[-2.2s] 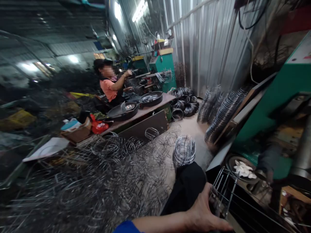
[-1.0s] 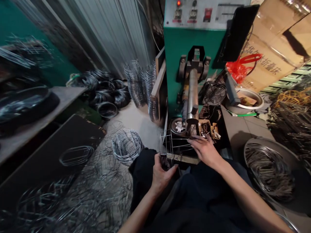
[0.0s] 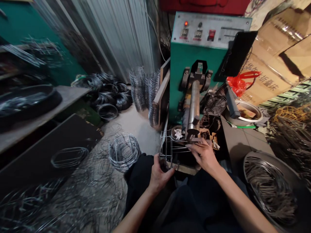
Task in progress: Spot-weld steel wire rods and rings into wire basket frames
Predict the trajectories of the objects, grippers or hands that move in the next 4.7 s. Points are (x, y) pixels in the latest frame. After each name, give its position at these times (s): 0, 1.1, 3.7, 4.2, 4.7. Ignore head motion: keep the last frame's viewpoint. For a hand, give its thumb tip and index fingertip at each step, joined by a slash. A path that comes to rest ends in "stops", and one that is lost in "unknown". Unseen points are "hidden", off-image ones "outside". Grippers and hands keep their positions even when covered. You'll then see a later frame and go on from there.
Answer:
steel wire basket frame: (179, 149) (179, 144) (181, 162) (183, 160) (177, 155)
left hand: (175, 166)/(165, 156) (171, 160)/(159, 144) (173, 183)/(161, 177) (174, 181)/(162, 178) (172, 175)/(161, 172)
right hand: (191, 147)/(185, 146) (201, 143)/(200, 142) unknown

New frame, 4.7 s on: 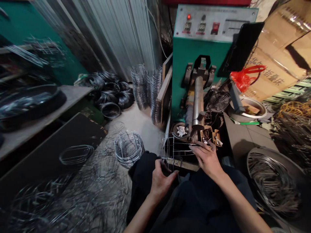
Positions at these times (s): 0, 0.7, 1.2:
steel wire basket frame: (181, 151) (179, 144) (178, 142)
left hand: (176, 170)/(165, 167) (176, 162)/(165, 160) (173, 159)/(163, 157)
right hand: (195, 151)/(189, 148) (194, 145)/(189, 142) (195, 142)/(194, 142)

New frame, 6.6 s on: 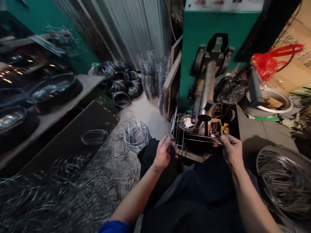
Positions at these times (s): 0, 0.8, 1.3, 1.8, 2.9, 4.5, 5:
steel wire basket frame: (194, 137) (196, 133) (197, 131) (198, 129) (200, 133) (187, 132) (191, 134)
left hand: (171, 137)/(173, 140) (181, 132)/(180, 137) (183, 129)/(182, 134) (185, 127)/(184, 132) (186, 127)/(186, 130) (187, 131)/(187, 134) unknown
right hand: (221, 136)/(228, 147) (216, 133)/(223, 141) (218, 131)/(224, 139) (220, 129)/(227, 137) unknown

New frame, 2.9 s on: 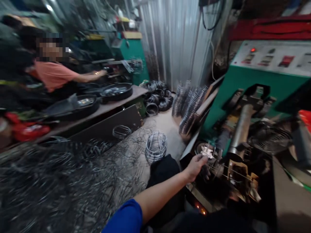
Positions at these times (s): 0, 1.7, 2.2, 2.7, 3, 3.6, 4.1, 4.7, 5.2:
steel wire basket frame: (223, 170) (207, 162) (211, 167) (216, 173) (218, 175) (221, 176) (219, 176) stops

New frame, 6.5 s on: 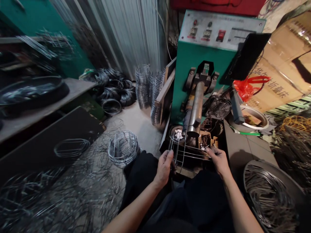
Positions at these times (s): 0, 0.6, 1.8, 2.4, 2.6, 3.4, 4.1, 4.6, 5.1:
steel wire basket frame: (188, 149) (188, 148) (177, 186) (186, 156) (188, 150) (190, 148) (188, 149) (186, 146) (187, 145)
left hand: (173, 151)/(172, 158) (174, 148)/(173, 156) (164, 190)/(164, 182) (175, 164)/(169, 149) (177, 160)/(169, 145) (180, 156)/(173, 142) (179, 156)/(172, 143) (180, 150)/(174, 139) (181, 147)/(174, 137)
right hand: (206, 149)/(216, 158) (206, 145)/(215, 154) (201, 177)/(201, 178) (207, 153)/(212, 162) (207, 149)/(213, 157) (208, 145)/(214, 152) (203, 150)/(208, 158) (201, 145)/(207, 152) (202, 142)/(207, 149)

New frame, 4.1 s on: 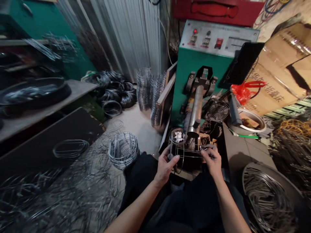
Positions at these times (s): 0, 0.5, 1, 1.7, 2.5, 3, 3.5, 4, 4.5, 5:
steel wire basket frame: (187, 150) (186, 147) (187, 146) (189, 206) (183, 202) (184, 197) (186, 190) (187, 192) (188, 194) (186, 192)
left hand: (179, 156)/(172, 144) (180, 150)/(174, 140) (181, 147)/(174, 138) (164, 203)/(163, 197) (175, 163)/(178, 162) (176, 152)/(177, 155) (175, 146)/(175, 150) (175, 146)/(174, 150) (175, 146)/(175, 150) (172, 159)/(173, 153)
right hand: (202, 151)/(207, 159) (201, 146)/(206, 153) (201, 144)/(206, 150) (207, 173)/(203, 170) (194, 168)/(191, 162) (196, 157)/(195, 154) (196, 150)/(193, 147) (196, 149)/(192, 149) (195, 149)/(192, 149) (206, 166)/(205, 169)

